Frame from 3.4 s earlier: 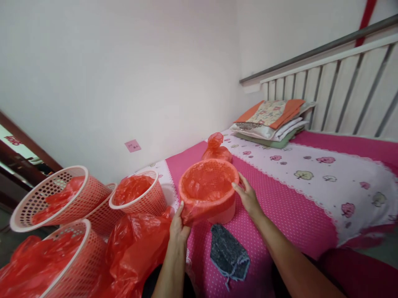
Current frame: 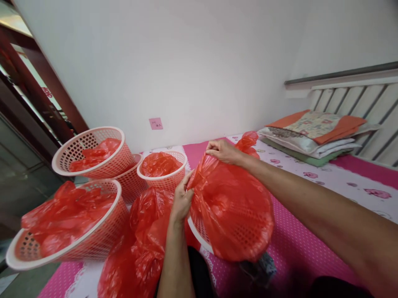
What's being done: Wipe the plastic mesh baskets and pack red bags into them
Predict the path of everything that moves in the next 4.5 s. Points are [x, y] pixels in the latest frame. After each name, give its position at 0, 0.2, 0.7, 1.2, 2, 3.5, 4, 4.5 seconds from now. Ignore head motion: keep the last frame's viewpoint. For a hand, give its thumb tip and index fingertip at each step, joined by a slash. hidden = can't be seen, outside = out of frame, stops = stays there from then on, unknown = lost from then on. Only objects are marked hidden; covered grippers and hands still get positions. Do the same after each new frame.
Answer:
pink mesh basket: [229, 209] [217, 222] [186, 213] [190, 211] [199, 211] stops
red plastic liner bag: [231, 204] [226, 213] [203, 210] [209, 204] [221, 179] hidden hidden [157, 222]
left hand: [196, 189]/[196, 169] [185, 192]/[185, 171] [164, 194]/[166, 182] [167, 195]/[172, 183] [167, 192]/[174, 192] unknown
right hand: [205, 153]/[208, 155] [205, 161]/[213, 158] [236, 175]/[243, 177] [239, 215]/[240, 214] [291, 194]/[285, 184] [249, 209]/[246, 194] [220, 233]/[216, 213] [214, 234]/[200, 222]

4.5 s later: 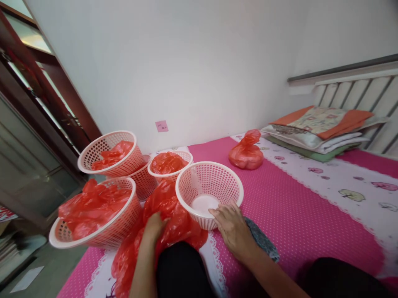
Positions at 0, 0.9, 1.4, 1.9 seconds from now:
pink mesh basket: [209, 194] [211, 183] stops
red plastic liner bag: [168, 214] [162, 205] stops
left hand: [166, 209]/[165, 208] [188, 185]/[188, 173] [189, 186]/[187, 176] [188, 187]/[187, 177]
right hand: [219, 220]/[206, 211] [252, 153]/[250, 151] unknown

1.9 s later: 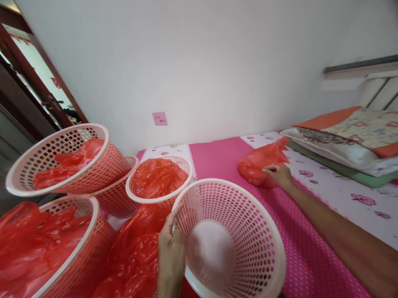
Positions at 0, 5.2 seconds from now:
pink mesh basket: [225, 240] [179, 293]
bunched red plastic bag: [262, 165] [184, 268]
left hand: [181, 229]/[182, 205] [123, 277]/[129, 276]
right hand: [261, 166]/[265, 171] [233, 266]/[237, 272]

